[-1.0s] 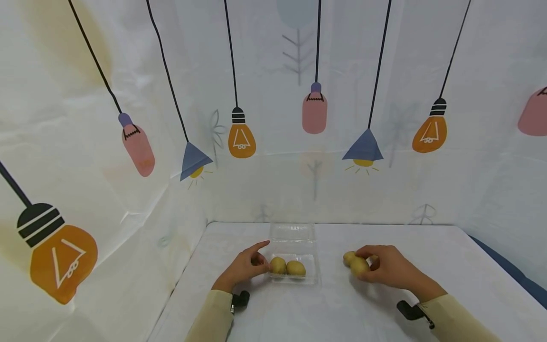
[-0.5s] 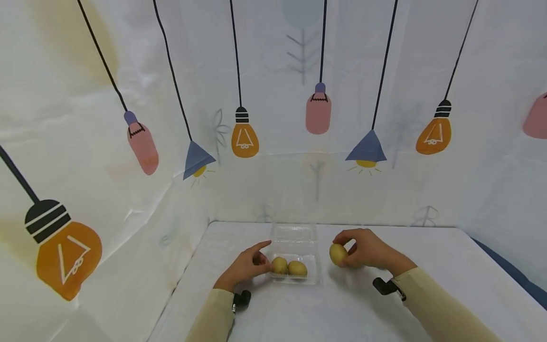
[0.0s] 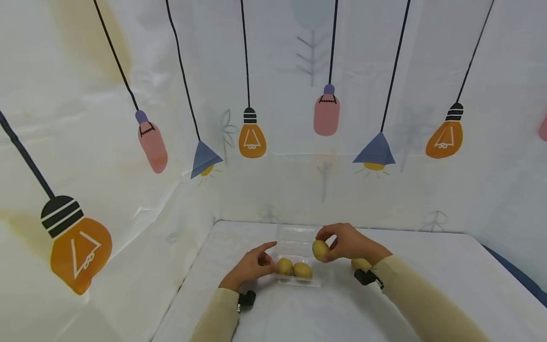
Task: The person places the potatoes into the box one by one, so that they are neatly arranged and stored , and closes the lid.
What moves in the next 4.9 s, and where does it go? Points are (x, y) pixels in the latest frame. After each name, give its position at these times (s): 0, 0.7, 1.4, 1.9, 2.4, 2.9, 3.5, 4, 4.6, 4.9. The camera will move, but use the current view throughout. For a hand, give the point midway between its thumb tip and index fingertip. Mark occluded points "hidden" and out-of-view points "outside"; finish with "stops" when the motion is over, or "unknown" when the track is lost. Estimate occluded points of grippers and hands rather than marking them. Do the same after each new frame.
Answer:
oval yellow potato: (320, 250) (296, 251) (289, 251) stops
right hand: (321, 254) (298, 255) (290, 255) (288, 255) (286, 255) (286, 254) (292, 253) (318, 250) (354, 259) (358, 264)

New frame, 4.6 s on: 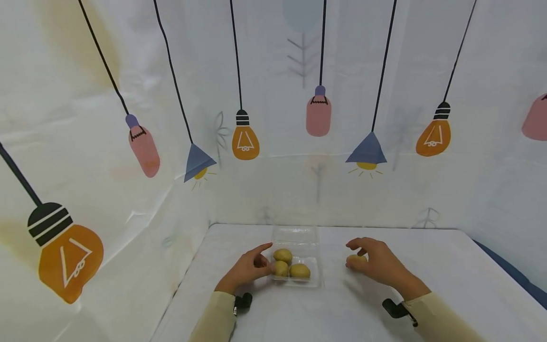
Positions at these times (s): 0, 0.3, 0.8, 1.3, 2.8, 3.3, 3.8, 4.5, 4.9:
right hand: (348, 258) (353, 263) (358, 265) (358, 264) (357, 269) stops

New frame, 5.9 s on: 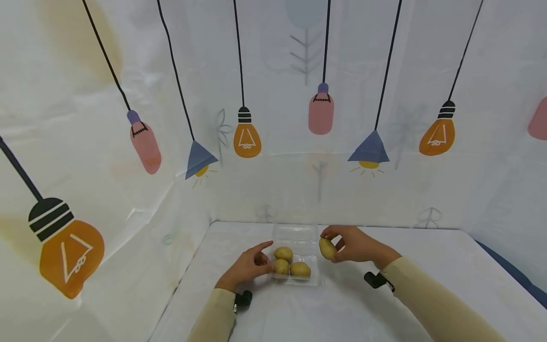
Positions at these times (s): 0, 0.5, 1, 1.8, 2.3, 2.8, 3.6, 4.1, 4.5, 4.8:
elongated yellow potato: (327, 249) (307, 249) (299, 250) (298, 254) stops
right hand: (328, 252) (308, 254) (299, 254) (298, 260) (300, 259) (319, 255) (360, 263) (377, 263) (386, 261) (386, 263)

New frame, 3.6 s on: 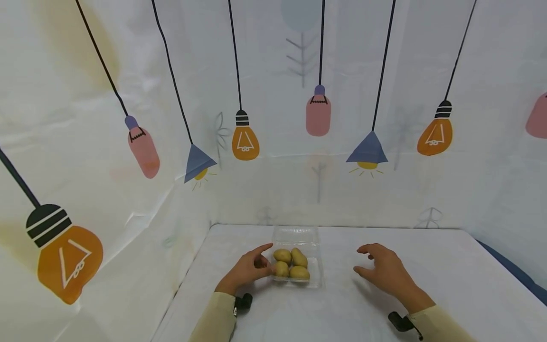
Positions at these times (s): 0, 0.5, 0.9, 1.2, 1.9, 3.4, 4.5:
round brownish potato: (381, 259) (381, 259) (384, 260) (385, 260) (384, 261) (382, 262) (337, 255)
right hand: (359, 264) (376, 264) (385, 262) (386, 264) (388, 264) (385, 266) (338, 259)

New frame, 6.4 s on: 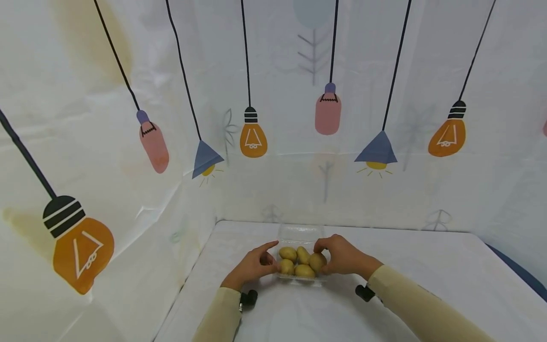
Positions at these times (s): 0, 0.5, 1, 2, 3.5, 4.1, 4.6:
clear plastic box's hinged lid: (302, 235) (302, 235) (302, 235) (302, 234) (301, 248) (302, 257) (302, 258)
left hand: (280, 257) (280, 257) (279, 258) (280, 257) (270, 248) (277, 255) (276, 257)
right hand: (320, 267) (321, 267) (318, 250) (327, 233) (330, 256) (330, 270) (331, 271)

